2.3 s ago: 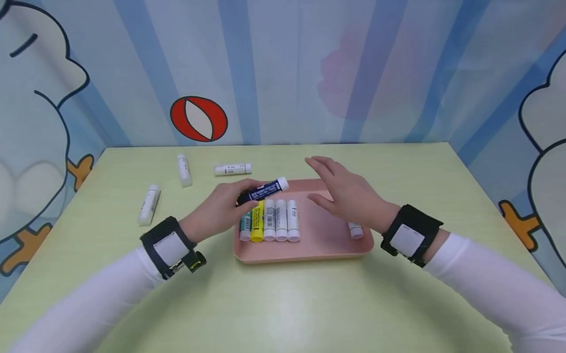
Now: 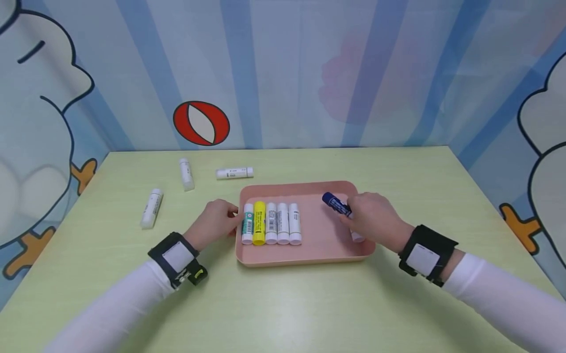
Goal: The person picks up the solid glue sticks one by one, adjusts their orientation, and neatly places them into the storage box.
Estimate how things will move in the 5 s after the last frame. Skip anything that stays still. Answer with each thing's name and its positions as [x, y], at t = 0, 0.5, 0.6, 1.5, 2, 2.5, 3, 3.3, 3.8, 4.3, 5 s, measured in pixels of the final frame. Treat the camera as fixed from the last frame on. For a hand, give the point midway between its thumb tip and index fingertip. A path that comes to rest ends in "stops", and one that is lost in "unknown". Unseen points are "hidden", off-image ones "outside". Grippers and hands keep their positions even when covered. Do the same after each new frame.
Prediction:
navy blue glue stick: [339, 206] [340, 214] [340, 215] [340, 218] [343, 223] stops
left hand: [247, 216] [248, 216] [248, 216] [247, 216] [248, 216] [247, 216] [247, 215] [243, 214] [189, 204] [158, 204] [160, 210]
right hand: [340, 214] [341, 220] [340, 221] [336, 226] [340, 214] [353, 208] stops

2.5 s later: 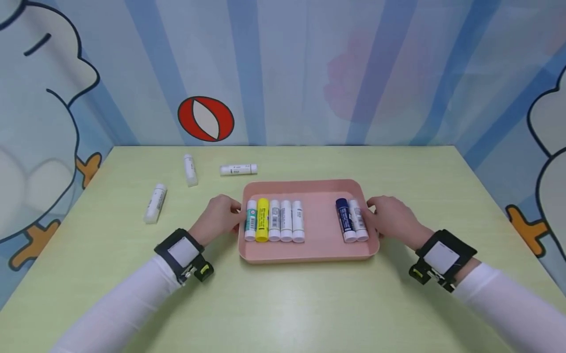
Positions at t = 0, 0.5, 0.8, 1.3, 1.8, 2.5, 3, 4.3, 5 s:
white glue stick: [156, 203] [156, 203] [156, 203] [156, 203] [156, 201] [155, 201] [183, 186] [281, 190] [300, 203]
left hand: [251, 213] [250, 212] [246, 211] [193, 200] [161, 200] [163, 206] [189, 192] [273, 194] [281, 202]
right hand: [357, 207] [354, 208] [356, 207] [356, 206] [356, 206] [356, 206] [355, 208] [304, 181] [293, 202]

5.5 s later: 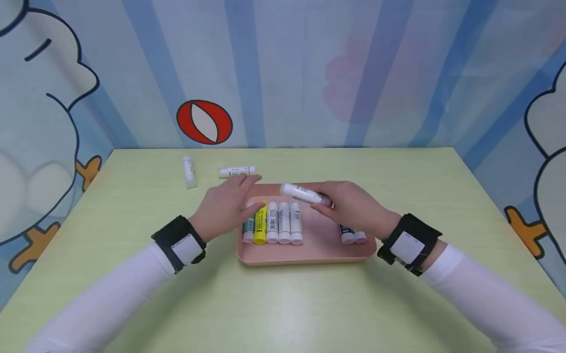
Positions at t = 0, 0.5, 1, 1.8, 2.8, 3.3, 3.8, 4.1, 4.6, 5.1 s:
white glue stick: [305, 194] [333, 194] [329, 212] [329, 217] [332, 223] stops
left hand: [264, 193] [243, 207] [249, 216] [248, 216] [248, 216] [249, 216] [231, 184] [206, 163] [195, 173] [194, 183]
right hand: [305, 197] [327, 199] [326, 217] [328, 227] [356, 204] [353, 206] stops

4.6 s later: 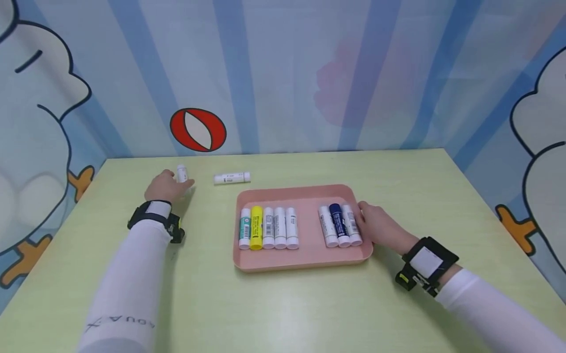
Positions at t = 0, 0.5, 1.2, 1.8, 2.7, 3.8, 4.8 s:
white glue stick: [183, 176] [184, 178] [194, 180] [248, 193] [284, 229] [315, 203] [318, 221]
left hand: [190, 180] [189, 190] [198, 188] [246, 200] [279, 230] [241, 210] [244, 224]
right hand: [349, 211] [348, 211] [349, 205] [317, 191] [292, 226] [318, 206] [313, 221]

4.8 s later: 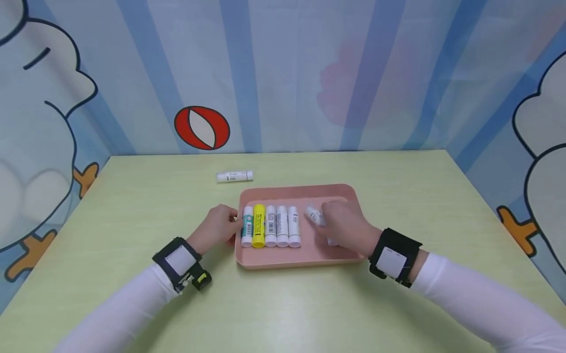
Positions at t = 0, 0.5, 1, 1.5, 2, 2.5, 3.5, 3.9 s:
left hand: [247, 222] [247, 221] [246, 221] [247, 221] [247, 221] [247, 221] [235, 174] [236, 179]
right hand: [315, 220] [314, 224] [316, 226] [337, 210] [353, 206] stops

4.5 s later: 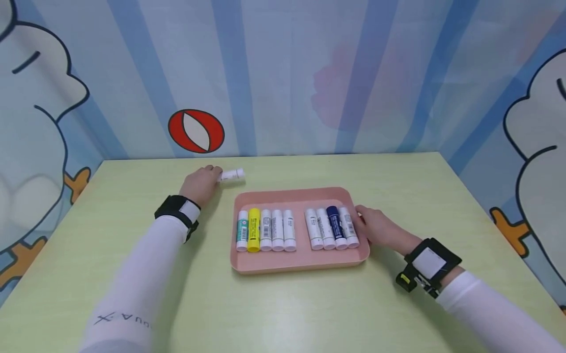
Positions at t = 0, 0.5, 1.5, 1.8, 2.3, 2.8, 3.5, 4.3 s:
white glue stick: [227, 176] [235, 177] [289, 211] [289, 213] [288, 212] [310, 204] [306, 219] [300, 224]
left hand: [225, 178] [231, 180] [269, 207] [271, 209] [259, 207] [235, 208] [243, 224] [242, 224]
right hand: [345, 210] [347, 206] [285, 206] [283, 214] [294, 217] [304, 209] [305, 223] [302, 232]

